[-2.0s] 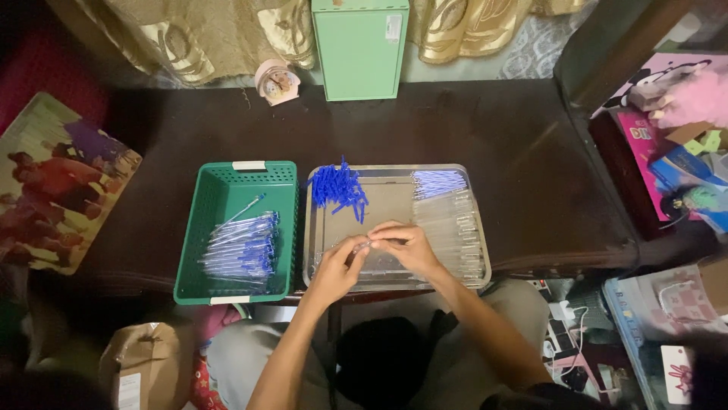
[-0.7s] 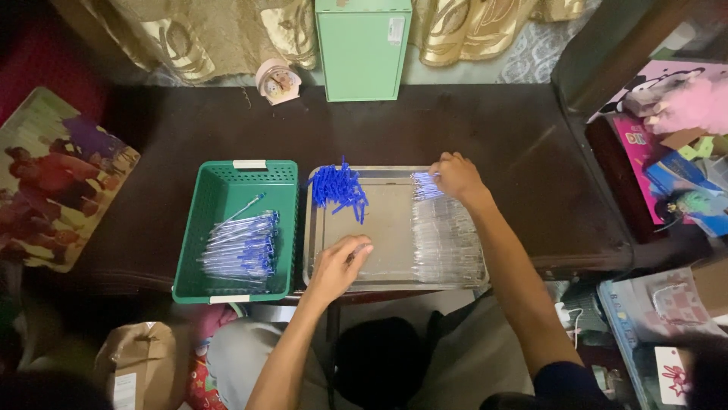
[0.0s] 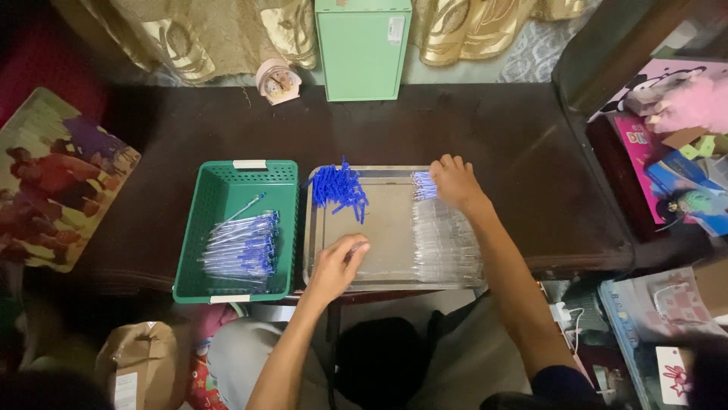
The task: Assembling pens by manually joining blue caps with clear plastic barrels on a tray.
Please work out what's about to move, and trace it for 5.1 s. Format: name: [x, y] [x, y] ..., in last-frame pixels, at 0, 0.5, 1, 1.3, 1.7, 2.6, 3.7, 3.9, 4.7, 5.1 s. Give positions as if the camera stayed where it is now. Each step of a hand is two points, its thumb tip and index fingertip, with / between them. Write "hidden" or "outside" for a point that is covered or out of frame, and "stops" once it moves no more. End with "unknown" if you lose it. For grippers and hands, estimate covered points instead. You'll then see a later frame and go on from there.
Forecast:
clear plastic pen barrel: [353, 251] [354, 253] [354, 254] [353, 254] [354, 254] [341, 251] [337, 247] [337, 247] [347, 250] [352, 254]
thin pen ink refill: [441, 173] [400, 234] [393, 240] [393, 240] [394, 240] hidden hidden hidden hidden hidden
blue pen cap: hidden hidden hidden hidden hidden [364, 215] [362, 214] [363, 212] [383, 236] [381, 245]
left hand: [364, 249]/[366, 244] [369, 251]/[371, 240] [367, 251]/[372, 246] [367, 252]/[372, 248] [368, 253]/[372, 249] [358, 244]/[363, 241] [350, 242]/[351, 235] [348, 242]/[351, 236] [361, 250]/[360, 241] [367, 254]/[367, 249]
right hand: [440, 185]/[438, 179] [401, 241]/[398, 235] [388, 249]/[381, 241] [389, 248]/[382, 234] [388, 246]/[381, 230] [388, 219]/[384, 203] [359, 217]/[370, 218] [360, 219]/[370, 221] [381, 241]/[375, 232] [378, 250]/[372, 243]

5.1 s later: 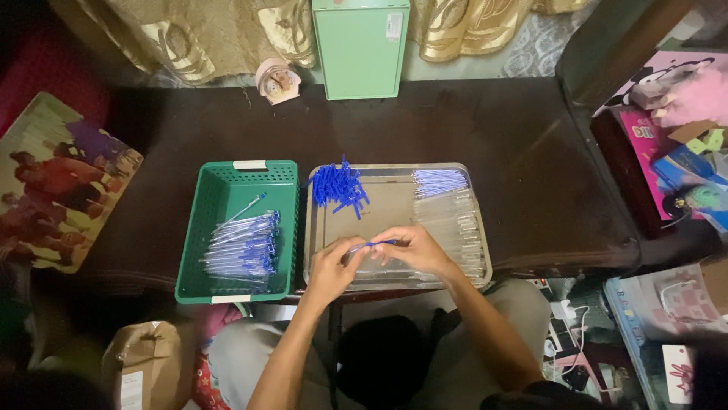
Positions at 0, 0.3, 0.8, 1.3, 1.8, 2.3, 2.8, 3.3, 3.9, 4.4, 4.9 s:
clear plastic pen barrel: [351, 252] [354, 251] [357, 251] [356, 254] [327, 247] [233, 231] [238, 228] [238, 229] hidden hidden hidden
blue pen cap: [381, 243] [381, 242] [377, 243] [367, 251] [350, 241] [263, 222] hidden hidden hidden hidden hidden
left hand: [367, 251]/[366, 246] [367, 251]/[366, 246] [368, 254]/[365, 251] [363, 258]/[364, 252] [348, 247]/[352, 242] [253, 232]/[259, 226] [256, 238]/[262, 238] [248, 244]/[259, 237] [285, 221]/[279, 212] [386, 248]/[387, 250] [454, 256]/[454, 246]
right hand: [378, 247]/[372, 240] [376, 248]/[371, 241] [376, 250]/[368, 241] [363, 258]/[355, 226] [382, 243]/[371, 212] [428, 213]/[417, 194] [443, 205]/[443, 209] [459, 207]/[457, 225] [457, 196]/[446, 201] [474, 204]/[461, 223] [481, 202]/[473, 200]

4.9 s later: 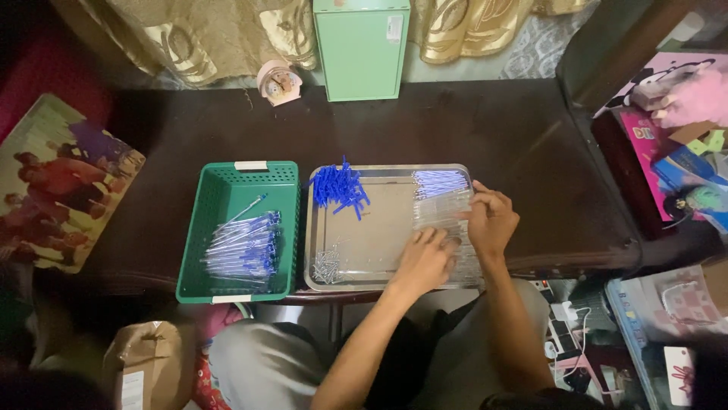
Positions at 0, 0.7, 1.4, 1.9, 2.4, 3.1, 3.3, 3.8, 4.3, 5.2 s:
clear plastic pen barrel: hidden [446, 239] [439, 239] [351, 236] [342, 240] [341, 241] [341, 241] [341, 244] stops
left hand: [453, 256]/[453, 246] [450, 267]/[458, 251] [427, 253]/[440, 239] [355, 242]/[364, 229] [351, 241]/[350, 226] [349, 242]/[350, 226] [348, 242]/[350, 227] [348, 242]/[351, 230] [354, 244]/[356, 232] [354, 245]/[357, 240]
right hand: [480, 203]/[473, 201] [481, 197]/[470, 198] [488, 194]/[483, 193] [455, 205]/[451, 224] [393, 245]/[380, 245] [378, 255]/[379, 261] [370, 267]/[356, 257] [360, 279]/[360, 270] [352, 283]/[351, 268] [371, 260]/[366, 256]

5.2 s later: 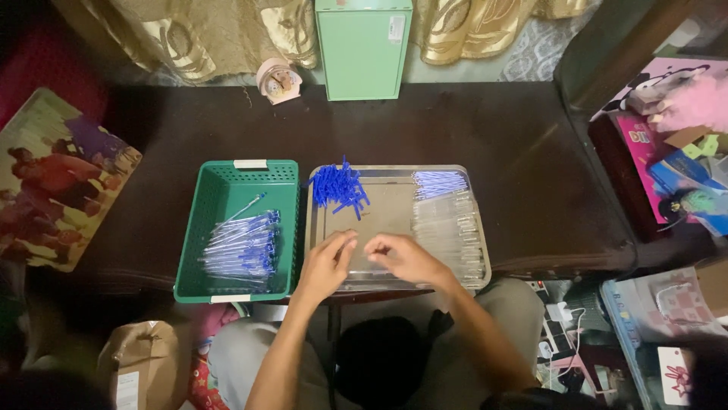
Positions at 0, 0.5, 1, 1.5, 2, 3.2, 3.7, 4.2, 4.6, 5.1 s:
thin pen ink refill: hidden hidden hidden hidden hidden [439, 177] [433, 179] [396, 233] [389, 238] [390, 237]
left hand: [354, 243]/[358, 238] [361, 251]/[366, 246] [364, 250]/[360, 245] [368, 251]/[368, 245] [365, 251]/[366, 244] [365, 248]/[368, 243] [365, 247]/[369, 243] [366, 248]/[366, 239] [365, 249]/[367, 243] [367, 251]/[370, 247]
right hand: [372, 258]/[367, 254] [385, 237]/[368, 234] [377, 239]/[376, 233] [370, 247]/[367, 242] [371, 246]/[366, 237] [435, 184]/[433, 186] [428, 187]/[427, 181] [390, 237]/[386, 234] [385, 245]/[382, 241] [384, 246]/[375, 231]

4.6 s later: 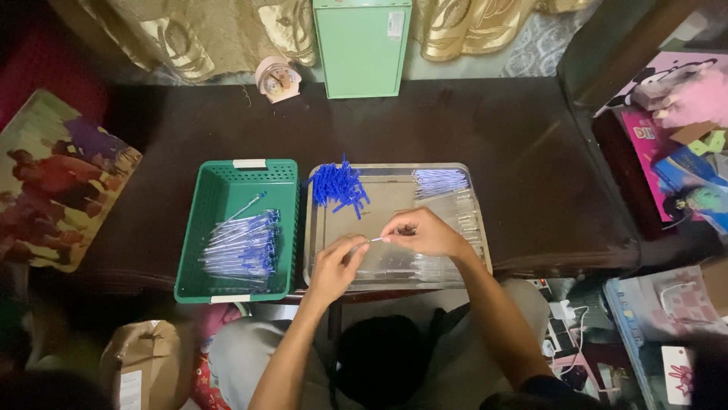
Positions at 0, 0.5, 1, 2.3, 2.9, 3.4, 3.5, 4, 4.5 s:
blue pen cap: [357, 211] [357, 211] [357, 211] [357, 211] [357, 211] [354, 209] [356, 209] [363, 217] [378, 235]
left hand: [366, 247]/[368, 242] [368, 250]/[371, 246] [364, 247]/[367, 243] [352, 240]/[353, 237] [355, 244]/[357, 241] [356, 245]/[356, 241] [356, 245]/[356, 242] [358, 245]/[358, 239] [366, 251]/[367, 245]
right hand: [386, 244]/[383, 240] [385, 245]/[376, 229] [384, 232]/[374, 216] [370, 196]/[367, 190] [359, 198]/[364, 200] [349, 209]/[362, 210] [348, 209]/[361, 210] [353, 213]/[364, 213] [379, 236]/[376, 235]

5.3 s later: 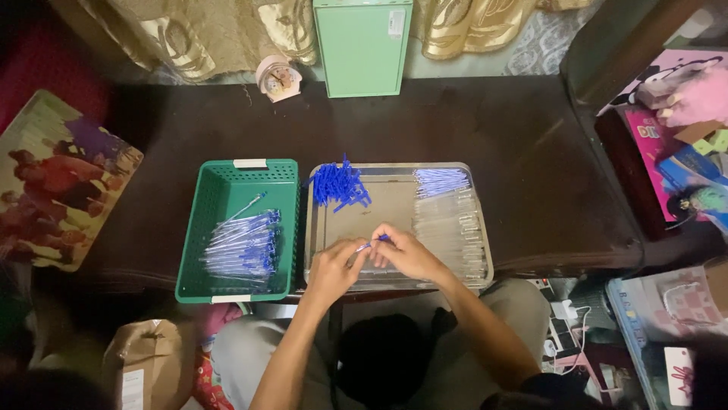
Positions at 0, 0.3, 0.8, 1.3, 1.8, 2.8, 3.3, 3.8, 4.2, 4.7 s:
clear plastic pen barrel: [356, 251] [357, 252] [356, 252] [324, 241] [237, 228] hidden hidden hidden hidden hidden
blue pen cap: [378, 240] [373, 245] [370, 250] [355, 240] [265, 220] hidden hidden hidden hidden hidden
left hand: [367, 251]/[367, 246] [368, 253]/[368, 246] [364, 255]/[367, 251] [350, 243]/[357, 242] [245, 241]/[259, 235] [445, 257]/[446, 249] [456, 273]/[458, 263] [465, 269]/[462, 260] [459, 267]/[460, 264] [463, 265]/[468, 263]
right hand: [377, 244]/[374, 245] [368, 252]/[372, 251] [363, 261]/[374, 257] [375, 242]/[371, 248] [415, 218]/[412, 215] [450, 201]/[450, 201] stops

